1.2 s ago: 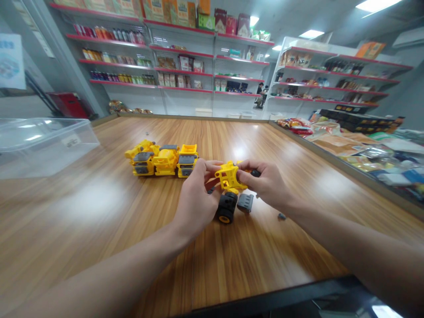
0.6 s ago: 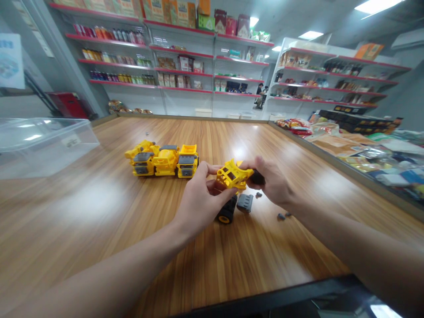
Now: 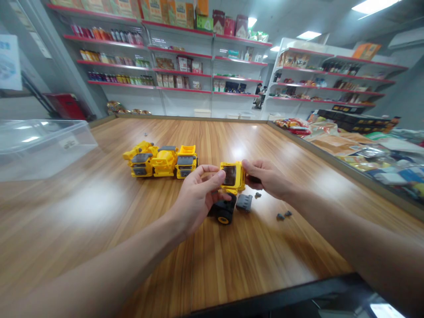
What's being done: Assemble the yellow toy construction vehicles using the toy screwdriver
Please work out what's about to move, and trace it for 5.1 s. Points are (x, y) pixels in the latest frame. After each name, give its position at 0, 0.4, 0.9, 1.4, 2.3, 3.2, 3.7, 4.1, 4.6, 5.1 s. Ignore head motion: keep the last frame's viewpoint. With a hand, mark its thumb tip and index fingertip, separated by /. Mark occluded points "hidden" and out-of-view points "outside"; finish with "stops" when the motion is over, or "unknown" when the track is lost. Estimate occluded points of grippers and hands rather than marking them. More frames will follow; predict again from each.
yellow toy truck cab: (231, 177) (220, 172) (216, 172) (216, 173) (221, 174) (229, 178) (226, 178) stops
black toy screwdriver: (253, 180) (262, 171) hidden hidden hidden (263, 178) (261, 177) (261, 177) (258, 179) (263, 169)
gray cab roof plate: hidden hidden hidden hidden (253, 174) (241, 181) (237, 179) (233, 179) stops
left hand: (226, 172)/(222, 173) (217, 169)/(220, 166) (212, 169)/(218, 168) (210, 168)/(215, 166) (212, 165)/(216, 158) (216, 163)/(229, 170) (214, 163)/(227, 169) (211, 164)/(225, 169) (212, 169)/(221, 170) (212, 171)/(220, 171)
right hand: (242, 161)/(245, 181) (256, 177)/(256, 178) (255, 184)/(254, 184) (251, 182)/(251, 183) (256, 172)/(258, 178) (248, 181)/(244, 182) (241, 182)/(239, 175) (240, 179)/(233, 174) (238, 180)/(230, 175) (245, 167)/(239, 166)

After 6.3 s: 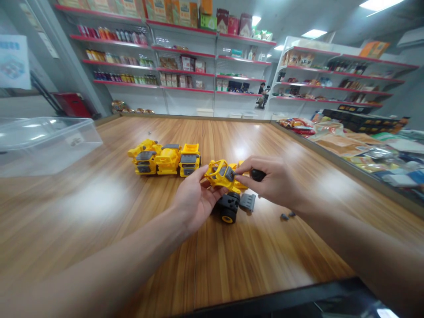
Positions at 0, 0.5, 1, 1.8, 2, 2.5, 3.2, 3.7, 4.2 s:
right hand: (239, 178)/(236, 175) (236, 176)/(238, 175) (238, 174)/(237, 177) (238, 176)/(238, 175) (240, 176)/(237, 171) (240, 176)/(238, 173) (239, 176)/(237, 174) (239, 176)/(239, 174) (240, 177)/(242, 181)

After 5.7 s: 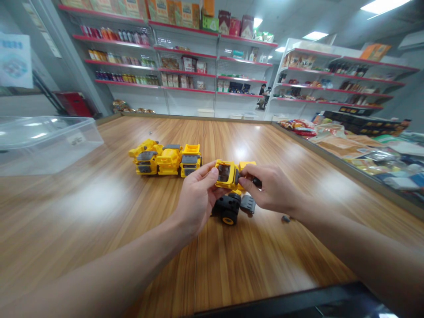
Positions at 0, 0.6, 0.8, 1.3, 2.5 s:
yellow toy truck cab: (227, 174) (221, 173) (222, 174) (218, 172) (218, 175)
black toy screwdriver: (256, 182) (255, 168) (257, 165) (251, 170) (250, 176)
gray cab roof plate: (237, 175) (231, 173) (233, 173) (229, 172) (228, 176)
small gray toy screw: (239, 177) (234, 173) (235, 174) (231, 172) (230, 176)
left hand: (223, 167)/(231, 163) (215, 167)/(220, 164) (214, 167)/(220, 165) stops
right hand: (243, 181)/(246, 185) (252, 163)/(244, 160) (254, 161)/(255, 157) (243, 173)/(241, 170) (241, 179)/(234, 174)

